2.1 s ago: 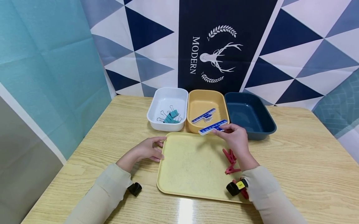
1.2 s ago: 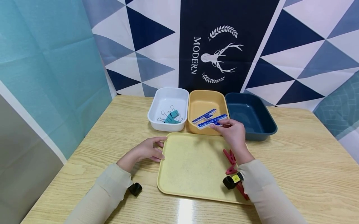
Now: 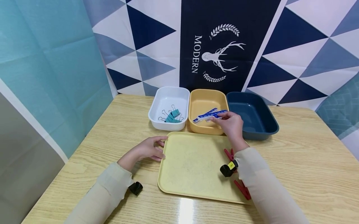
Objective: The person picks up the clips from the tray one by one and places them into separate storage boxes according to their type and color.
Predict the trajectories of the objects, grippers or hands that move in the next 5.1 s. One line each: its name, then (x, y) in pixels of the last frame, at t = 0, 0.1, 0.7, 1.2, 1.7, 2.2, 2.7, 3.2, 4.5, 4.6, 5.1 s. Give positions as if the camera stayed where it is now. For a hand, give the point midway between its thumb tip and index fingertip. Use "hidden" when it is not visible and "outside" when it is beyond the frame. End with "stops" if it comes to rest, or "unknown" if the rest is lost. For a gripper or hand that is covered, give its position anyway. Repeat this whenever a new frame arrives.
right hand: (220, 117) (220, 116) (219, 115) (224, 111) (227, 111) (228, 113) (229, 116) (230, 121) (233, 130) (233, 131) (233, 138)

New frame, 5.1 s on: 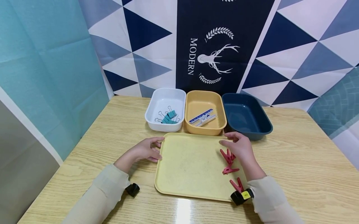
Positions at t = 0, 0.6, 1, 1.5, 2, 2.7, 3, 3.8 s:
red clothespin: (231, 155) (231, 155) (231, 155) (232, 154) (232, 151) (231, 147) (232, 144) (235, 137)
right hand: (228, 138) (229, 145) (231, 149) (235, 155) (235, 154) (235, 147) (236, 144) (239, 137)

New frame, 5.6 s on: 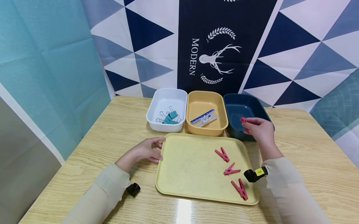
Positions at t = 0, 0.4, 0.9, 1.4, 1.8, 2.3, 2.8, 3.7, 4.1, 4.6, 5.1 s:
red clothespin: (245, 123) (244, 121) (245, 119) (243, 115) (244, 113) (242, 120) stops
right hand: (249, 120) (249, 118) (249, 115) (248, 112) (249, 110) (249, 108) (250, 109) (249, 111) (248, 114) (246, 118) (244, 122)

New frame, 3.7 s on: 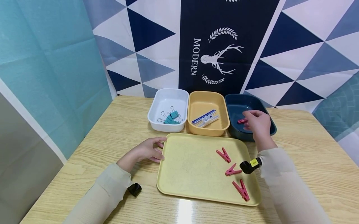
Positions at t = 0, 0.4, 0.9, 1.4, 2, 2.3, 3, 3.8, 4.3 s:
right hand: (251, 112) (249, 114) (247, 119) (246, 123) (242, 130) (240, 133) (232, 147) (230, 154) (232, 155)

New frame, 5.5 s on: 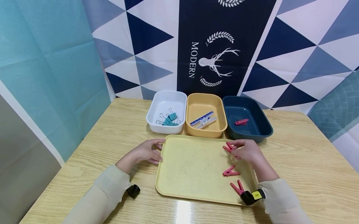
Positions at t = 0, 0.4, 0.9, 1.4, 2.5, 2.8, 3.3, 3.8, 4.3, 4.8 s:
red clothespin: (231, 150) (232, 146) (235, 140) (239, 132) (245, 125) (247, 125) (249, 120) (239, 129) stops
right hand: (235, 149) (237, 145) (240, 140) (245, 132) (252, 126) (253, 124) (254, 119) (255, 118) (255, 119) (252, 122)

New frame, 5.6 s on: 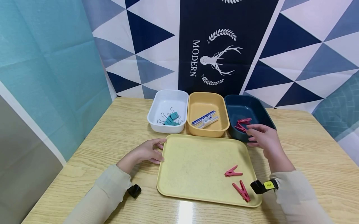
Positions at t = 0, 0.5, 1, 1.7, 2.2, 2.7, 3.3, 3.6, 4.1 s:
red clothespin: (232, 173) (232, 173) (232, 173) (232, 173) (232, 173) (232, 173) (231, 174) (230, 170) (234, 161)
right hand: (253, 127) (251, 133) (249, 139) (246, 148) (243, 157) (239, 166) (237, 172) (237, 170) (241, 162)

